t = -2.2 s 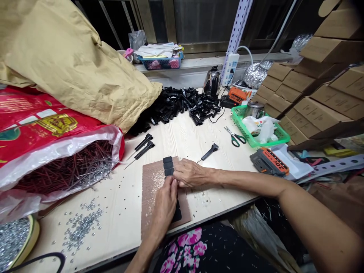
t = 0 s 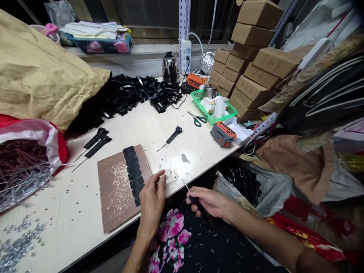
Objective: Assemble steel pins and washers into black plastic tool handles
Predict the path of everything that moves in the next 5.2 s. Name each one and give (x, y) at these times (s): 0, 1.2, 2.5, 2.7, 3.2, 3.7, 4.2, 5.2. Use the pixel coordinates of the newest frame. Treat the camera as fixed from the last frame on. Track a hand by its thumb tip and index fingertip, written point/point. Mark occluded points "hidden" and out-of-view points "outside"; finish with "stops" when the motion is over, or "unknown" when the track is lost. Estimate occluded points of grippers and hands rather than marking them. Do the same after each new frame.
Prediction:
black plastic handle with steel pin: (195, 201) (197, 210) (195, 216) (201, 219) (201, 217) (198, 207) (178, 184) (139, 196)
left hand: (165, 177)/(165, 172) (158, 180)/(159, 176) (158, 182)/(160, 177) (159, 182)/(160, 177) (159, 182)/(159, 177) (155, 186)/(157, 182) (169, 182)/(174, 180) (141, 163)/(145, 156)
right hand: (188, 194)/(190, 196) (187, 192)/(191, 202) (182, 196)/(186, 205) (188, 198)/(193, 207) (187, 198)/(192, 206) (180, 191)/(184, 199) (180, 181)/(176, 178) (194, 122)/(190, 115)

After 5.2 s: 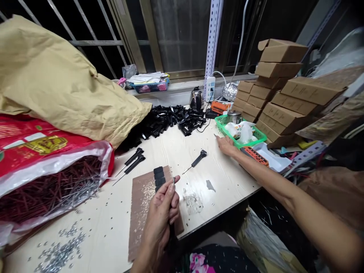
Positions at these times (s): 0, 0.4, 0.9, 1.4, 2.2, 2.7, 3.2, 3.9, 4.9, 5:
black plastic handle with steel pin: (172, 221) (151, 235) (152, 243) (153, 241) (158, 235) (160, 230) (161, 230) (161, 223) (165, 215) (163, 215)
green-handled scissors: (222, 141) (213, 143) (177, 193) (178, 195) (182, 188) (182, 186) (184, 189) (207, 159) (211, 162) (211, 162)
left hand: (177, 185)/(177, 178) (154, 193)/(157, 186) (158, 197)/(160, 187) (161, 195)/(162, 184) (168, 192)/(170, 184) (169, 187)/(169, 192) (170, 187)/(172, 187) (167, 187)/(169, 184) (171, 197)/(171, 207) (170, 196)/(170, 204)
right hand: (220, 144)/(216, 138) (215, 148)/(210, 136) (180, 203)/(170, 185) (179, 206)/(169, 187) (185, 192)/(174, 184) (188, 193)/(175, 181) (182, 208)/(174, 185) (212, 168)/(206, 159) (174, 191)/(171, 190) (174, 193)/(170, 189)

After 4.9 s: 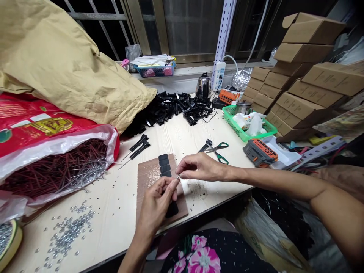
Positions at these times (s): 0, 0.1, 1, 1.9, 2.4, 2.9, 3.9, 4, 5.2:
black plastic handle with steel pin: (172, 199) (170, 199) (134, 219) (134, 188) (151, 169) (175, 155) (195, 152) (194, 150) (192, 147)
black plastic handle with steel pin: (138, 152) (138, 152) (138, 152) (138, 152) (138, 152) (138, 152) (151, 151) stops
left hand: (177, 182)/(177, 192) (177, 181)/(176, 189) (143, 181)/(147, 183) (123, 172)/(130, 170) (129, 174)/(136, 171) (124, 159)/(130, 157) (151, 139)/(152, 141) (150, 139)/(152, 141) (152, 138)/(157, 141)
right hand: (181, 177)/(178, 176) (181, 179)/(176, 175) (139, 173)/(137, 177) (134, 171)/(136, 172) (144, 169)/(143, 172) (171, 156)/(167, 158) (191, 152)/(186, 151) (190, 150)/(185, 149) (189, 146)/(183, 144)

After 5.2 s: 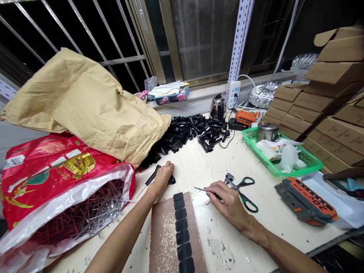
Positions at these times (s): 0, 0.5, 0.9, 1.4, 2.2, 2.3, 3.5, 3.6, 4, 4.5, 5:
black plastic handle with steel pin: (216, 195) (215, 194) (219, 191) (209, 219) (193, 225) (192, 225) (191, 221) (191, 222) (193, 223) (194, 226) (190, 227)
left hand: (169, 170)/(173, 171) (171, 167)/(175, 168) (180, 168)/(178, 171) (182, 219)/(181, 208) (165, 228)/(166, 220) (164, 230)/(165, 221) (166, 226)/(167, 221) (166, 225)/(167, 220) (167, 227)/(168, 221) stops
right hand: (211, 194)/(204, 190) (210, 193)/(204, 192) (213, 189)/(205, 185) (204, 220)/(192, 214) (181, 227)/(177, 224) (178, 227)/(176, 224) (177, 225)/(179, 222) (178, 225)/(179, 224) (177, 225)/(177, 220) (177, 225)/(178, 224) (177, 229)/(176, 226)

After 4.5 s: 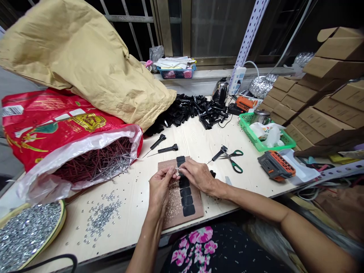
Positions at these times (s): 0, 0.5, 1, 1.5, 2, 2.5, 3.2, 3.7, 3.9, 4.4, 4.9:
black plastic handle with steel pin: (195, 171) (192, 171) (192, 171) (192, 170) (190, 182) (189, 186) (181, 180) (183, 180) (184, 182) (187, 179) (188, 177)
left hand: (176, 168)/(174, 168) (177, 168)/(175, 168) (177, 169)/(176, 169) (162, 177)/(161, 177) (118, 210)/(124, 207) (111, 194)/(115, 195) (155, 180)/(154, 179) (156, 180)/(155, 178) (158, 181)/(156, 176) (163, 180)/(161, 177) (165, 179)/(163, 183)
right hand: (182, 170)/(182, 171) (182, 171)/(181, 170) (182, 170)/(181, 171) (187, 170)/(182, 169) (184, 184)/(179, 183) (182, 188)/(178, 187) (168, 182)/(161, 178) (169, 181)/(164, 178) (170, 182)/(168, 181) (172, 181)/(173, 181) (172, 179)/(174, 181)

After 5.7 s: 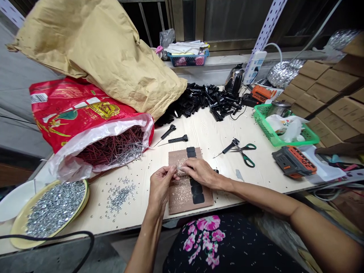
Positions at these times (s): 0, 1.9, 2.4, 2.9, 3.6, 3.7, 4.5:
black plastic handle with steel pin: (198, 170) (213, 150) (212, 173) (234, 140) (237, 143) stops
black plastic handle with steel pin: (177, 140) (177, 140) (177, 140) (177, 140) (185, 140) (188, 140) (186, 167)
left hand: (178, 168)/(176, 170) (179, 167)/(179, 165) (179, 167)/(179, 165) (178, 167)/(179, 166) (131, 200)/(134, 195) (134, 197)/(138, 194) (159, 172)/(159, 172)
right hand: (183, 169)/(184, 171) (203, 165)/(203, 172) (203, 180)/(203, 182) (212, 141)/(215, 143) (174, 142)/(172, 142) (176, 143)/(173, 142) (174, 172)/(169, 170)

